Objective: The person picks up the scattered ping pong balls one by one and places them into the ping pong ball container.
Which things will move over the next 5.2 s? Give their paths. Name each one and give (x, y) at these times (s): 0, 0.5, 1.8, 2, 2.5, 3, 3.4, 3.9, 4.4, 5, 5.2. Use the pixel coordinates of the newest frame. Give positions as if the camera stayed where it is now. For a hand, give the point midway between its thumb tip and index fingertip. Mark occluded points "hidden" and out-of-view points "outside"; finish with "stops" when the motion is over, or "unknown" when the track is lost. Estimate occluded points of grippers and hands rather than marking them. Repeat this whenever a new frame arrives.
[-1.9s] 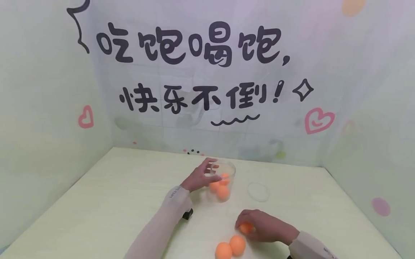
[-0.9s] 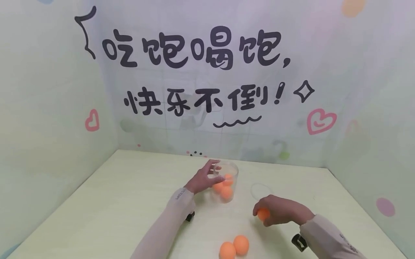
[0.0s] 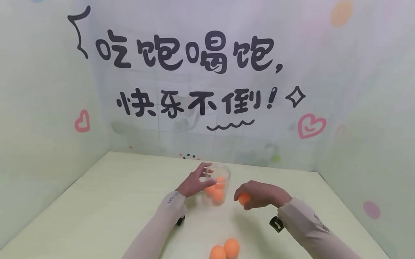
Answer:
orange ping pong ball: (244, 199) (239, 187) (217, 171) (217, 172) (217, 172) (217, 173) hidden hidden hidden hidden hidden
right hand: (236, 204) (230, 191) (207, 176) (207, 176) (206, 177) (206, 176) (206, 177) (206, 178) (206, 177) (208, 176) (210, 177)

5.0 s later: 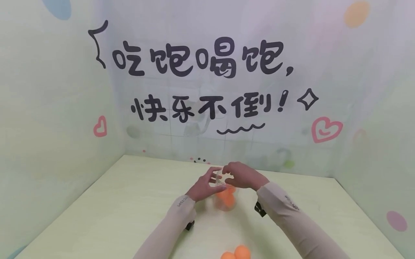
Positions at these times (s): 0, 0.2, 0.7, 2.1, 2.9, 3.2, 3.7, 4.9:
right hand: (219, 179) (220, 179) (229, 187) (235, 234) (234, 246) (236, 250) (237, 254) (237, 256)

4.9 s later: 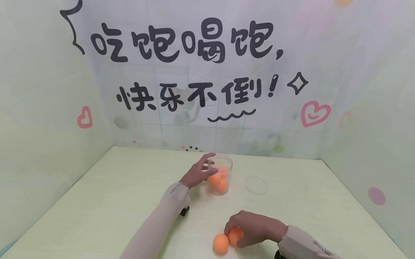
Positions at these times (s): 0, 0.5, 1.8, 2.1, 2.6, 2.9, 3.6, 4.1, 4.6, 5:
orange ping pong ball: (236, 237) (239, 235) (236, 197) (236, 187) (229, 161) (223, 157) (220, 162) (220, 162) (216, 166) (216, 166)
right hand: (228, 241) (230, 238) (227, 201) (227, 191) (219, 164) (212, 158) (209, 164) stops

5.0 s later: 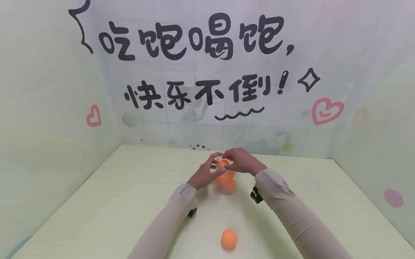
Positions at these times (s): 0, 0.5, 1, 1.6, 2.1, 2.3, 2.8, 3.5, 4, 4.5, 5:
orange ping pong ball: (229, 240) (229, 240) (229, 240) (229, 240) (229, 240) (229, 240) (229, 240) (230, 242) (232, 238) (234, 216) (243, 192)
right hand: (218, 163) (220, 162) (225, 163) (225, 183) (221, 213) (219, 223) (217, 241) (222, 246) (223, 241) (225, 219) (233, 195)

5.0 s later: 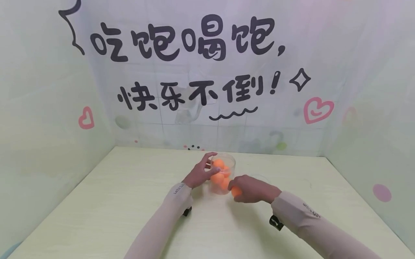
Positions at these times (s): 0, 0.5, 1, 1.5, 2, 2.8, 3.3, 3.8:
orange ping pong ball: (237, 191) (244, 173) (242, 159) (233, 154) (226, 158) (227, 171) stops
right hand: (227, 195) (234, 177) (234, 162) (224, 157) (217, 161) (213, 165) (213, 166) (223, 161)

